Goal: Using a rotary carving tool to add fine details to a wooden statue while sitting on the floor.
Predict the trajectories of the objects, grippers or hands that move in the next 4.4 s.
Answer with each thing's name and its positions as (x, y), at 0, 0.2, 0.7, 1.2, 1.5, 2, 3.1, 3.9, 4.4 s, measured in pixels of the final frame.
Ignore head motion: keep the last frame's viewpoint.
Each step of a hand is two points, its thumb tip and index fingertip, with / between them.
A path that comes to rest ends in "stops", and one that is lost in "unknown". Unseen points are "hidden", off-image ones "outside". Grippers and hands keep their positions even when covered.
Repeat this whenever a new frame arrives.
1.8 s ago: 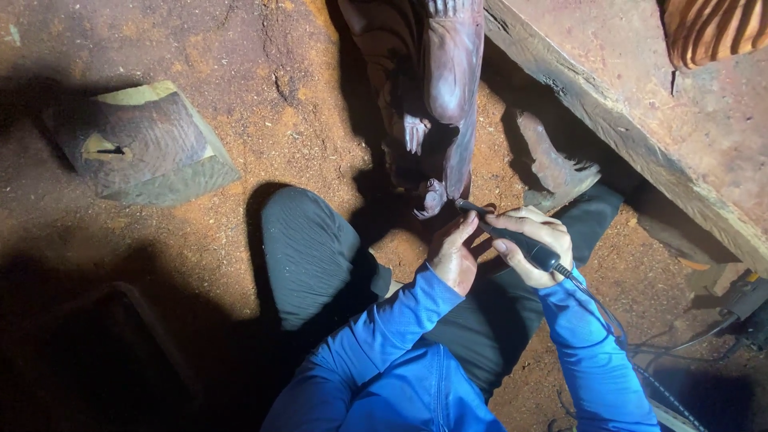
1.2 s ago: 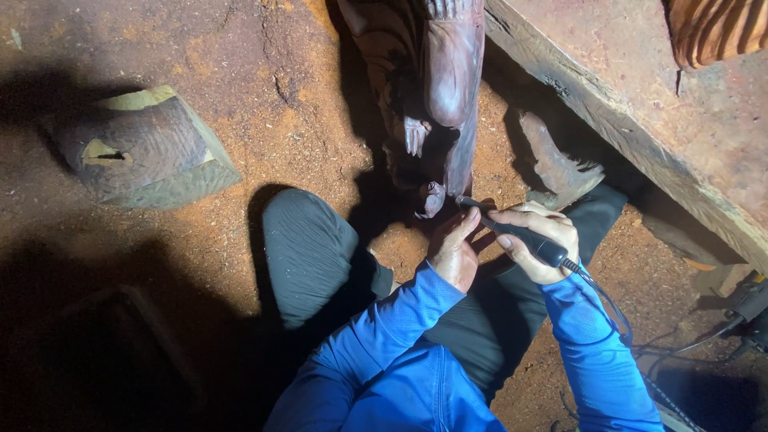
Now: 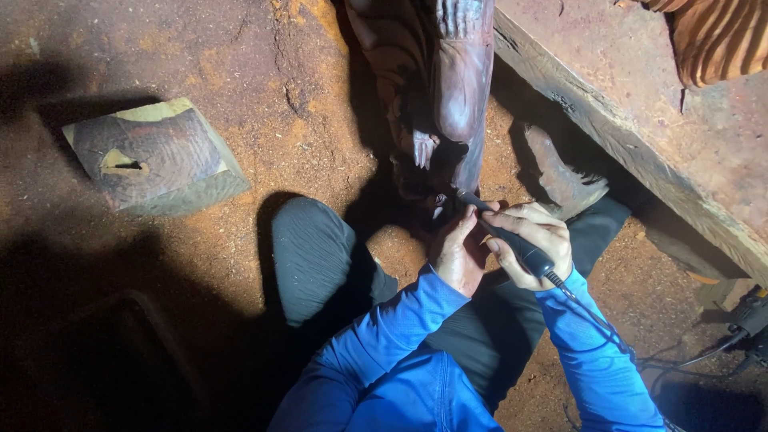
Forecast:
black rotary carving tool: (509, 236) (505, 241) (504, 238) (507, 231) (528, 280) (526, 290) (481, 262) stops
left hand: (476, 206)/(492, 204) (476, 213)/(491, 211) (472, 199)/(497, 199) (478, 193)/(501, 190) (528, 245)/(545, 240) (549, 275)/(535, 269) (462, 229)/(469, 216) stops
right hand: (491, 242)/(486, 221) (486, 245)/(482, 228) (483, 241)/(481, 222) (489, 239)/(488, 213) (500, 298)/(518, 267) (525, 313)/(539, 293) (481, 278)/(474, 239) (480, 283)/(478, 243) (475, 278)/(475, 243)

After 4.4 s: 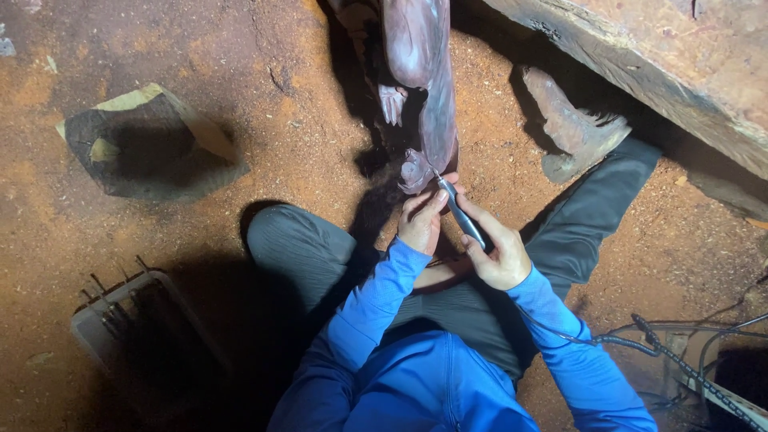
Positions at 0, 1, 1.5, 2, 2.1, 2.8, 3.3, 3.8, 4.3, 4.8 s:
black rotary carving tool: (463, 216) (465, 227) (462, 221) (453, 237) (444, 232) (446, 226) (458, 242) (458, 228) (441, 230) (431, 234)
left hand: (447, 192)/(454, 178) (454, 198)/(460, 193) (448, 189)/(454, 185) (433, 210)/(435, 201) (423, 203)/(427, 198) (430, 196)/(434, 192) (460, 209)/(466, 209) (470, 190)/(467, 209) (443, 201)/(447, 206) (432, 202)/(435, 205)
right hand: (464, 236)/(458, 198) (464, 246)/(463, 211) (461, 237)/(460, 202) (454, 253)/(466, 216) (446, 250)/(455, 212) (445, 243)/(453, 205) (449, 270)/(456, 216) (445, 249)/(465, 195) (427, 252)/(452, 201) (418, 253)/(440, 205)

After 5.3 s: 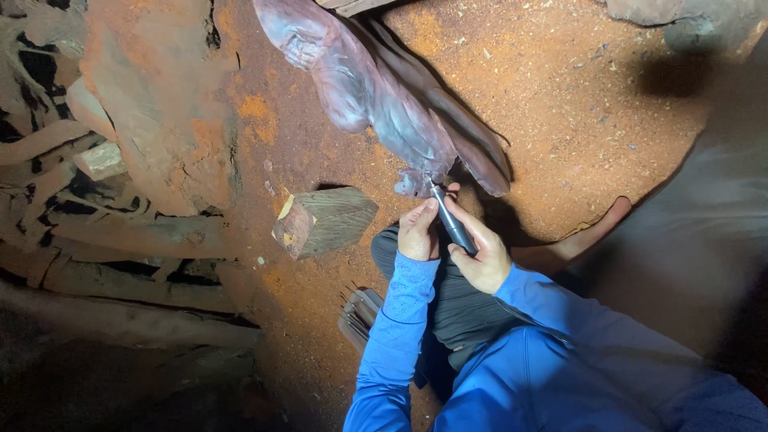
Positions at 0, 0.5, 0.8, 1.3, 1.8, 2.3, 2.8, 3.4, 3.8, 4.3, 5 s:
black rotary carving tool: (454, 223) (457, 216) (461, 219) (471, 216) stops
left hand: (438, 198)/(449, 194) (437, 193)/(450, 190) (440, 194)/(448, 189) (445, 193)/(457, 188) (444, 194)/(453, 188) (442, 195)/(454, 189) (443, 195)/(455, 189) (442, 193)/(454, 187) (448, 192)/(462, 188) (452, 195)/(466, 190) (450, 193)/(463, 184)
right hand: (451, 244)/(445, 200) (453, 233)/(441, 197) (456, 234)/(442, 198) (463, 229)/(450, 196) (468, 229)/(446, 195) (465, 229)/(444, 196) (463, 229)/(445, 194) (462, 229)/(442, 192) (468, 230)/(451, 194) stops

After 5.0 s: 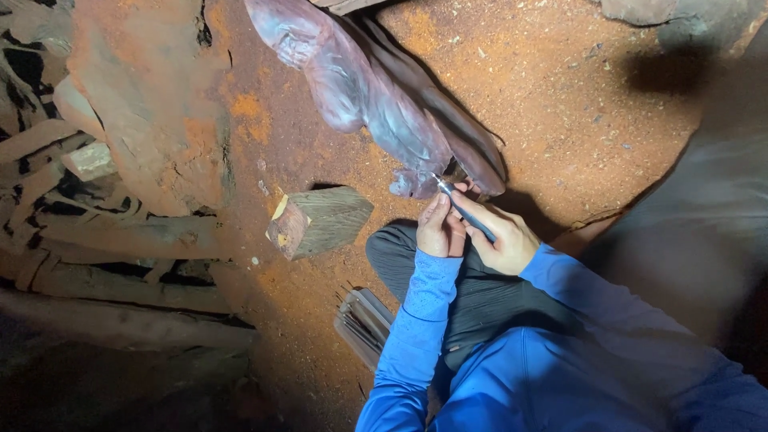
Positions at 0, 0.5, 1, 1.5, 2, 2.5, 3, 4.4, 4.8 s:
black rotary carving tool: (472, 216) (474, 229) (466, 217) (469, 217) (468, 227) (463, 219) (465, 222) (458, 215) (455, 215)
left hand: (447, 193)/(460, 184) (454, 209)/(469, 197) (447, 195)/(455, 187) (448, 192)/(456, 187) (453, 208)/(456, 198) (450, 197)/(448, 186) (456, 199)/(458, 192) (449, 196)/(445, 187) (449, 199)/(443, 189)
right hand: (466, 225)/(449, 193) (472, 239)/(458, 209) (463, 228)/(449, 194) (462, 226)/(451, 194) (463, 237)/(456, 205) (455, 223)/(448, 192) (459, 227)/(453, 195) (447, 217)/(449, 196) (447, 218)/(446, 197)

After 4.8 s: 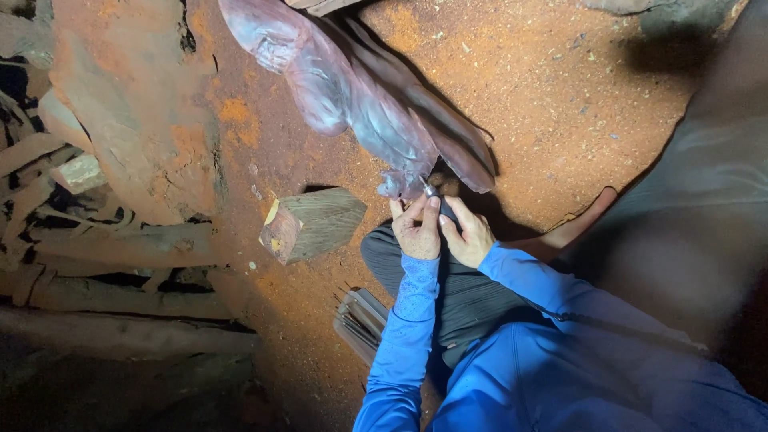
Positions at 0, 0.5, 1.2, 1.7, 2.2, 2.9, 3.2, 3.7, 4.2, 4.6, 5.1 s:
black rotary carving tool: (446, 214) (450, 212) (444, 213) (455, 250) (546, 180) (524, 169) (516, 177) (516, 182) (492, 192) (499, 189) (623, 107)
dark reddish wooden statue: (348, 96) (348, 96) (348, 96) (348, 96) (348, 96) (348, 96) (329, 79) (327, 90) (322, 114) (341, 119) (367, 92)
left hand: (439, 198)/(433, 188) (442, 198)/(436, 190) (438, 197)/(432, 189) (437, 220)/(444, 212) (399, 198)/(406, 192) (358, 84)/(352, 77) (251, 31)/(269, 33) (250, 20)/outside (251, 85)/(259, 116) (281, 92)/(278, 105) (297, 67)/(311, 96)
right hand: (438, 218)/(437, 196) (445, 217)/(443, 194) (442, 216)/(438, 196) (456, 249)/(440, 241) (517, 201)/(530, 201) (492, 176)/(502, 180) (483, 182)/(491, 186) (477, 196)/(494, 172) (469, 188)/(475, 207) (470, 187)/(477, 202) (586, 108)/(578, 132)

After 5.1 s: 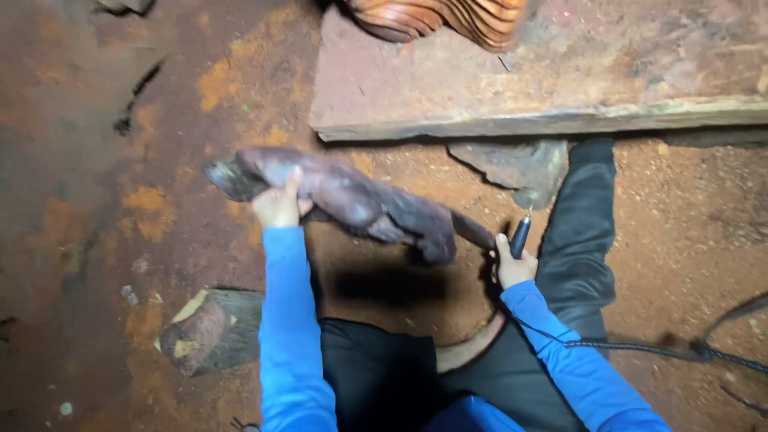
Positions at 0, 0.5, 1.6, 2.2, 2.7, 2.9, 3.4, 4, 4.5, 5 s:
black rotary carving tool: (518, 240) (514, 277) (523, 294) (495, 280) (496, 284) (507, 276) (510, 259) (513, 259) (500, 266) (499, 271)
dark reddish wooden statue: (348, 200) (352, 182) (366, 190) stops
left hand: (299, 167)/(298, 193) (303, 150)/(309, 171) (495, 243)/(503, 260) (454, 245)/(464, 244) (457, 247)/(468, 245) (463, 243)/(473, 241) (465, 229)/(474, 226) (463, 231)/(473, 227) (456, 237)/(466, 235) (453, 241)/(465, 237)
right hand: (498, 238)/(493, 254) (507, 291)/(509, 271) (488, 286)/(495, 257) (488, 255)/(488, 235) (485, 257)/(484, 236) (494, 248)/(493, 230) (495, 225)/(493, 214) (498, 223)/(495, 214) (487, 230)/(486, 217) (489, 231)/(487, 218)

